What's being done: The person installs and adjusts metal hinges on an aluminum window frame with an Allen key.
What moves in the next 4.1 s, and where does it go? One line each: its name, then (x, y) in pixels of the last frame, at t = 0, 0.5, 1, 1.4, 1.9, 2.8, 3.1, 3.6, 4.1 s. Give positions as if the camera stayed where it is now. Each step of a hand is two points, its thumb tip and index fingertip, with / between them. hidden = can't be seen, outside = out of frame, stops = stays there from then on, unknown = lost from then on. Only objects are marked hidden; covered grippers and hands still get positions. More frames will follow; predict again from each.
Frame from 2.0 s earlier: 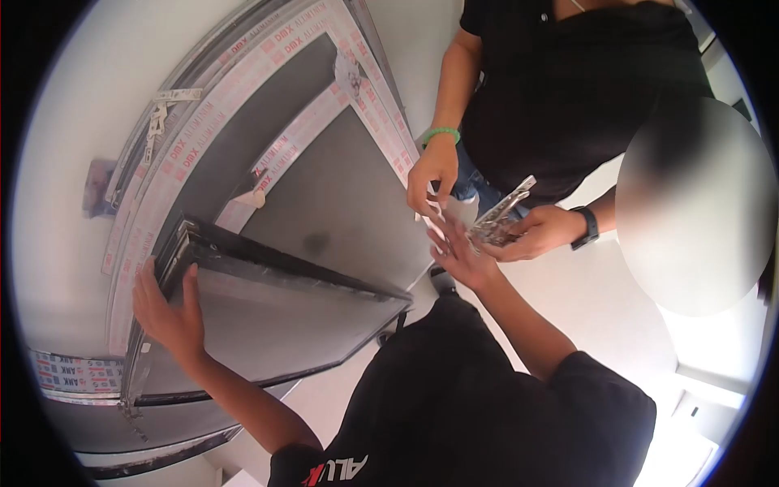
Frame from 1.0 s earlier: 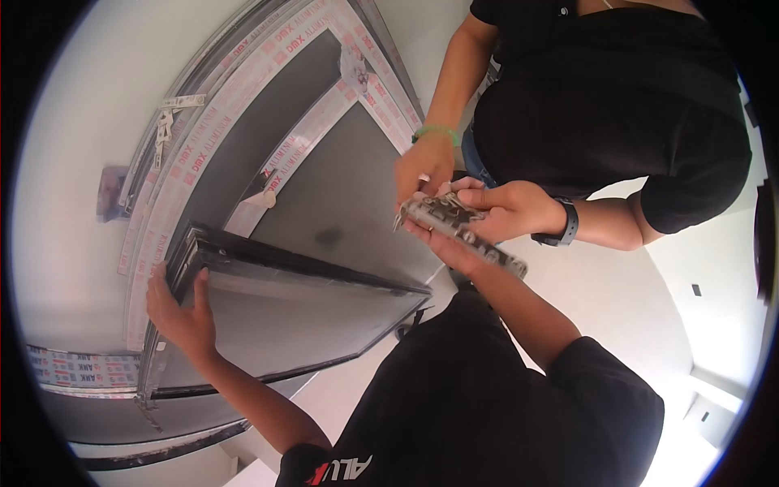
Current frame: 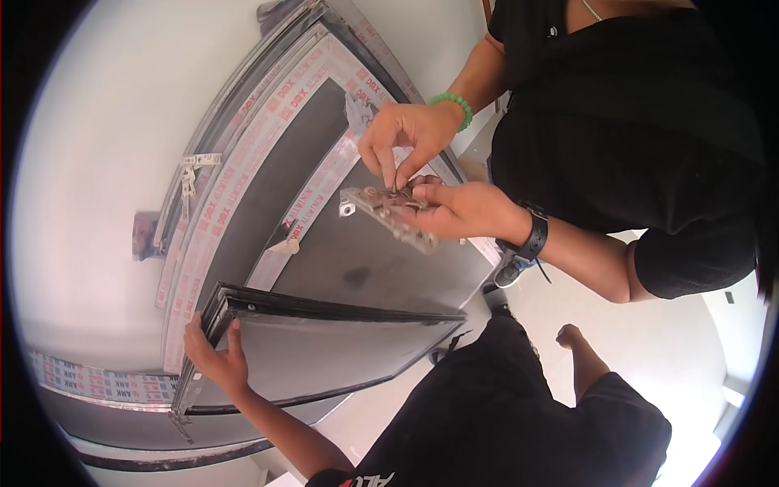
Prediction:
right hand: (564, 341)/(562, 340) (528, 309)/(533, 306) (546, 326)/(552, 324) unknown

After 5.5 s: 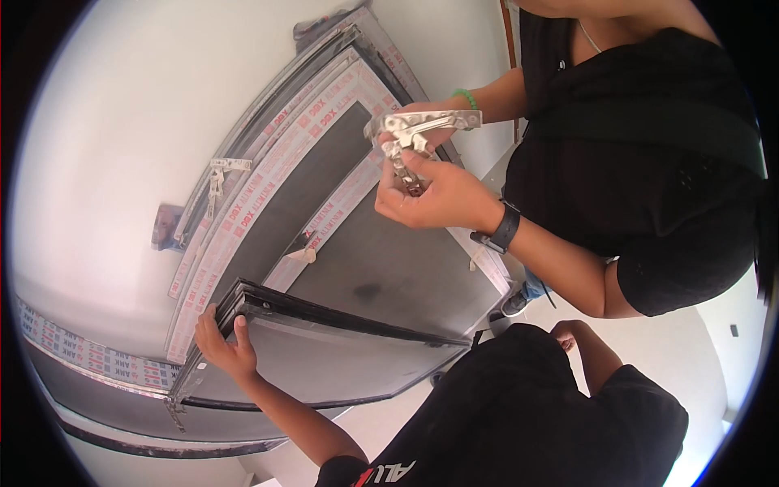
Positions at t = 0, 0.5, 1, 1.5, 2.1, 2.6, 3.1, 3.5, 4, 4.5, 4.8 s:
black-framed glass window sash: (310, 353) (306, 354) (272, 367) (275, 378) (250, 388) (253, 391) (251, 391) (249, 393) stops
right hand: (542, 344)/(548, 348) (548, 351)/(549, 351) (552, 343)/(552, 344) (518, 358)/(518, 357) (525, 366)/(529, 365) (521, 360)/(525, 360) (522, 362)/(525, 361) (522, 365)/(526, 365) (515, 361)/(518, 360) (519, 368)/(523, 367) (516, 371)/(520, 370)

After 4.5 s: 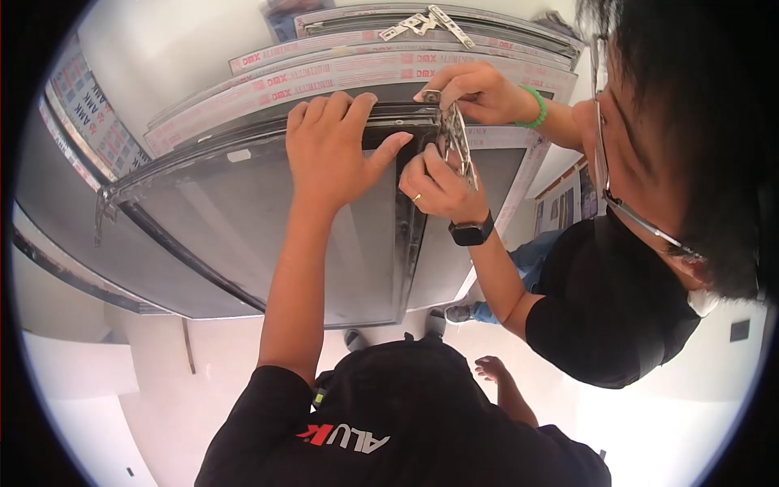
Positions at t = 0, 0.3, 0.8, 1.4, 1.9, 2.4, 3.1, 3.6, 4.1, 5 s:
black-framed glass window sash: (298, 237) (317, 235) (350, 238) (385, 235) (401, 217) (413, 193) (401, 186) (363, 208) (356, 216) (424, 194)
silver metal window hinge: (454, 138) (454, 138) (454, 138) (454, 138) (454, 138) (454, 138) (454, 138) (454, 138) (445, 139) (437, 140)
left hand: (406, 137)/(373, 104) (407, 137)/(376, 102) (415, 135)/(379, 102) (424, 158)/(415, 96) (437, 165)/(409, 100) (420, 144)/(405, 116) (426, 144)/(402, 98) (433, 141)/(412, 83) (432, 148)/(440, 86) (432, 151)/(438, 83)
right hand: (474, 362)/(474, 363) (471, 363)/(471, 365) (464, 357)/(467, 356) (417, 297)/(415, 286) (419, 280)/(416, 269) (425, 164)/(421, 156) (399, 184)/(402, 176) (424, 152)/(420, 160) (424, 160)/(418, 166) (437, 126)/(431, 119)

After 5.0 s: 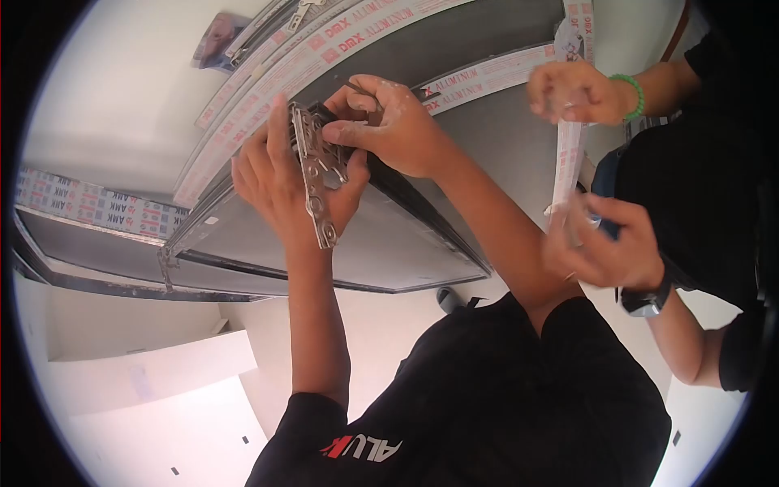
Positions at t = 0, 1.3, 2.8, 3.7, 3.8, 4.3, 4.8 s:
black-framed glass window sash: (335, 231) (319, 211) (314, 215) (308, 221) stops
left hand: (356, 155)/(286, 92) (367, 140)/(286, 90) (338, 144)/(285, 93) (352, 142)/(282, 92) (352, 146)/(285, 93) (342, 144)/(289, 90) (352, 139)/(279, 91)

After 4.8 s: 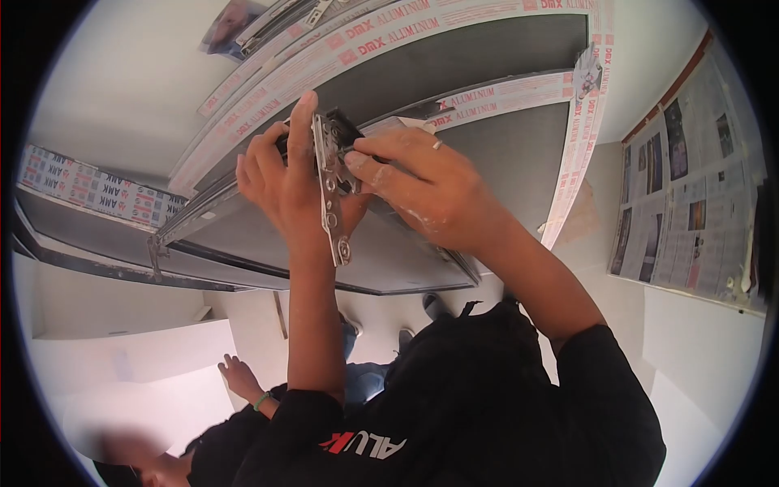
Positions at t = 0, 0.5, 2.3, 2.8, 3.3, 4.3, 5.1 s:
black-framed glass window sash: (323, 231) (322, 232) (324, 228) (320, 231) (318, 237) (283, 238) (292, 231)
silver metal window hinge: (332, 180) (335, 178) (334, 171) (339, 174) (343, 145) stops
left hand: (373, 153)/(304, 95) (366, 153)/(305, 93) (338, 154)/(291, 94) (360, 162)/(278, 95) (320, 206)/(246, 127) (248, 222)/(200, 197) (294, 354)/(304, 342)
right hand: (380, 168)/(381, 145) (355, 148)/(357, 136) (350, 145)/(356, 134) (404, 84)/(404, 90) (370, 176)/(399, 165) (401, 165)/(429, 158) (283, 348)/(281, 346)

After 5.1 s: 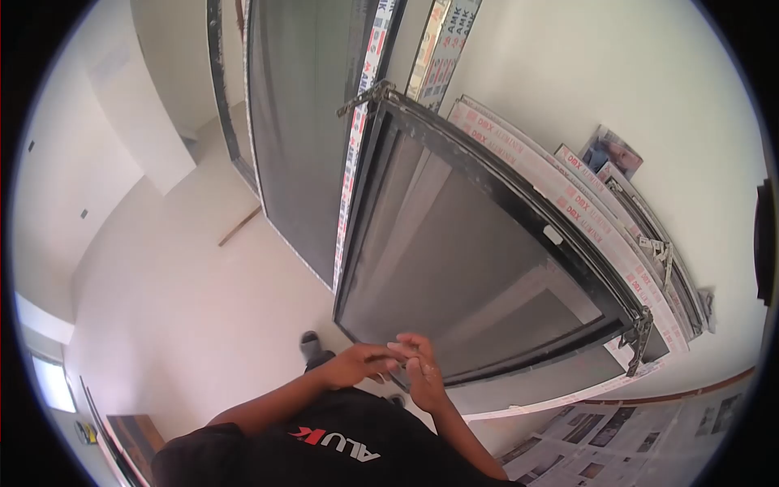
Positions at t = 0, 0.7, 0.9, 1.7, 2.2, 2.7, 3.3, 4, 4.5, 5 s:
black-framed glass window sash: (456, 262) (456, 262) (456, 262) (456, 262) (436, 270) (434, 268) (434, 265) (432, 266) (429, 266) (437, 262)
left hand: (392, 363)/(401, 358) (301, 199)/(308, 201) (295, 183)/(302, 183) (310, 147)/(314, 146) (364, 100)/(365, 100) (374, 104)/(374, 96) (373, 106)/(373, 98) (372, 112)/(379, 99) (376, 115)/(378, 114) (389, 109)/(403, 105)
right hand: (410, 357)/(391, 346) (309, 204)/(312, 206) (305, 191)/(310, 191) (316, 150)/(323, 143) (398, 119)/(408, 108) (398, 121)/(408, 111) (399, 122)/(409, 111) (404, 124)/(413, 113) (399, 121)/(408, 111) (412, 117)/(419, 107)

